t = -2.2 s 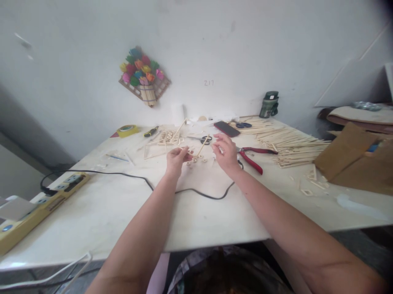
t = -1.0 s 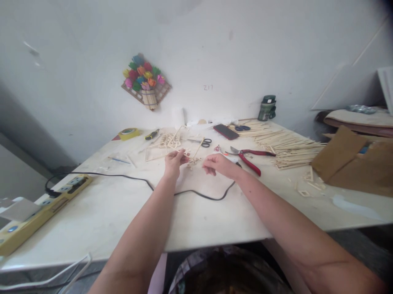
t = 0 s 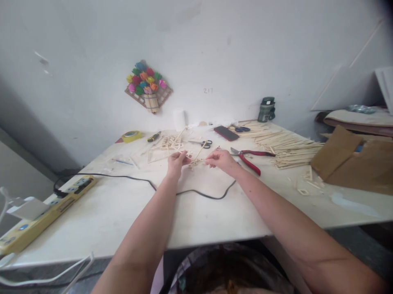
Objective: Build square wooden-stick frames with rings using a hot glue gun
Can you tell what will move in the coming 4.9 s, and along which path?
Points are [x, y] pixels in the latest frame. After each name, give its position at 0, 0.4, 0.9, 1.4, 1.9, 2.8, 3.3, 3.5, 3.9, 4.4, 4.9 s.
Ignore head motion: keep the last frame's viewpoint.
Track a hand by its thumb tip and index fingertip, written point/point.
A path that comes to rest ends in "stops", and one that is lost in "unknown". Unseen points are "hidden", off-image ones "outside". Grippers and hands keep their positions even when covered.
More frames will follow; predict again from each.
square wooden-stick frame with rings: [190, 145] [190, 144] [190, 144] [189, 145] [200, 151] [203, 153] [203, 153] [203, 152] [203, 150] [205, 151] [209, 156]
left hand: [188, 151]/[187, 156] [187, 152]/[187, 156] [187, 151]/[187, 155] [186, 151]/[186, 154] [192, 154]/[193, 156] [196, 158]/[194, 164] [189, 151]/[193, 157] [189, 152]/[191, 158] [192, 154]/[192, 158] [194, 156]/[194, 159] [197, 158]/[197, 162]
right hand: [205, 161]/[206, 162] [204, 161]/[209, 164] [212, 151]/[216, 160] [205, 165]/[218, 172] [221, 144]/[220, 149] [215, 150]/[215, 155] [215, 149]/[215, 155] [215, 149]/[216, 155] [215, 147]/[214, 153] [211, 154]/[210, 159] [203, 162]/[205, 167]

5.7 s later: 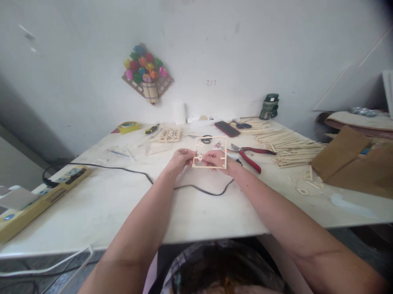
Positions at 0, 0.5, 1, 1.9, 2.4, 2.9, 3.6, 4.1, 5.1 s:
square wooden-stick frame with rings: [210, 153] [208, 150] [206, 152] [201, 139] [201, 137] [205, 139] [184, 134] [172, 142] [174, 149]
left hand: [198, 153]/[195, 157] [195, 152]/[195, 155] [194, 151]/[192, 155] [200, 153]/[200, 156] [198, 151]/[197, 154] [199, 153]/[199, 155] [185, 146]/[184, 148] [175, 147]/[173, 151] [175, 154]/[174, 156]
right hand: [202, 159]/[205, 163] [208, 154]/[208, 158] [226, 136]/[220, 145] [219, 142]/[216, 146] [222, 139]/[217, 144] [213, 152]/[210, 142] [236, 133]/[234, 139] [222, 141]/[225, 147] [205, 167]/[212, 172]

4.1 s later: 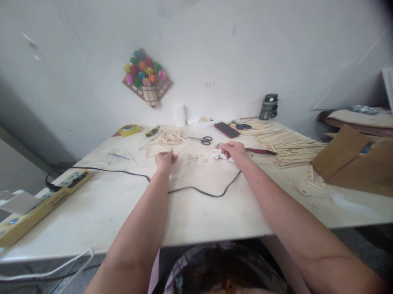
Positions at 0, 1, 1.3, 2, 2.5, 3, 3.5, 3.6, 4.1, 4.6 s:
square wooden-stick frame with rings: [171, 145] [174, 151] stops
left hand: [175, 150]/[173, 153] [175, 156]/[174, 158] [173, 158]/[174, 161] [178, 153]/[178, 157] [183, 159]/[184, 159] [185, 159]/[184, 159] [187, 162]/[185, 160] [188, 162]/[186, 161] [185, 160]/[185, 160] [184, 162]/[185, 161]
right hand: [221, 143]/[224, 148] [204, 168]/[212, 173] [205, 171]/[210, 174] [215, 154]/[213, 155] [227, 147]/[227, 149] [212, 159]/[207, 159] [223, 151]/[219, 151] [218, 155]/[213, 154] [202, 165]/[197, 166] [202, 164]/[201, 165]

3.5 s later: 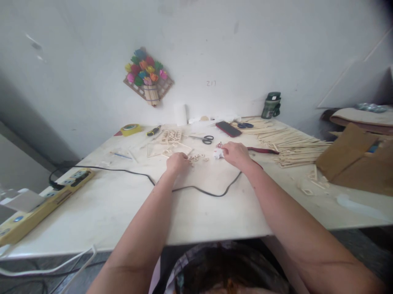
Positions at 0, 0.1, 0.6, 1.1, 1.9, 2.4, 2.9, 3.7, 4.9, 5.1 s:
small wooden ring: hidden hidden hidden hidden hidden [190, 163] [196, 155] [199, 156] stops
left hand: [188, 161]/[187, 160] [189, 161]/[188, 160] [187, 160]/[187, 159] [185, 161]/[187, 160] [189, 162]/[188, 159] [189, 162]/[188, 161] [194, 155]/[193, 156] [199, 154]/[197, 157] stops
right hand: [225, 151]/[221, 150] [219, 154]/[215, 154] [204, 164]/[199, 165] [203, 163]/[202, 164] [202, 162]/[200, 165] [203, 161]/[200, 159] [206, 154]/[204, 155] [202, 157]/[199, 155] [202, 156]/[199, 151] [203, 155]/[199, 155]

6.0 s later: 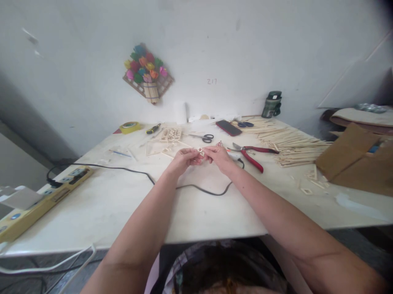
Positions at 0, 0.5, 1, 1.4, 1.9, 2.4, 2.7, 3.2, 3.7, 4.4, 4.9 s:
right hand: [203, 149]/[202, 155] [203, 150]/[201, 156] [203, 151]/[203, 154] [203, 151]/[204, 156] [203, 152]/[203, 157] [203, 152]/[204, 155] [203, 152]/[203, 156] [204, 152]/[204, 154] [204, 152]/[204, 153] [217, 145]/[215, 146] [212, 149]/[209, 148]

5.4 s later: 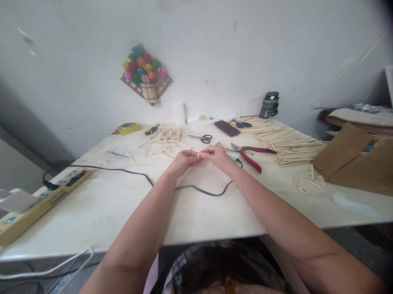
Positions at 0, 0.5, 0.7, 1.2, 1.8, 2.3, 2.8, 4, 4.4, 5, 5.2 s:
small wooden ring: [199, 154] [201, 153] [200, 154] [199, 154] [201, 157] [195, 151] [183, 146] hidden hidden [191, 146] [191, 146]
red-handled pruning shears: [249, 153] [249, 153] [249, 153] [249, 153] [248, 153] [247, 151] [243, 128] [203, 137] [208, 138] [209, 144] [205, 148]
left hand: [201, 158]/[200, 156] [201, 159]/[200, 153] [200, 157]/[200, 154] [200, 154]/[199, 156] [206, 159]/[202, 162] [197, 150]/[194, 154] [183, 143]/[181, 147] [187, 141]/[186, 147] [192, 142]/[190, 146] [190, 144]/[190, 145] [188, 144]/[189, 144]
right hand: [201, 154]/[200, 154] [204, 152]/[203, 152] [203, 153]/[202, 152] [213, 145]/[211, 146] [243, 159]/[248, 155] [247, 155]/[248, 156] [241, 136]/[250, 131] [199, 160]/[194, 149] [198, 158]/[193, 145] [213, 162]/[204, 147] [213, 164]/[201, 147]

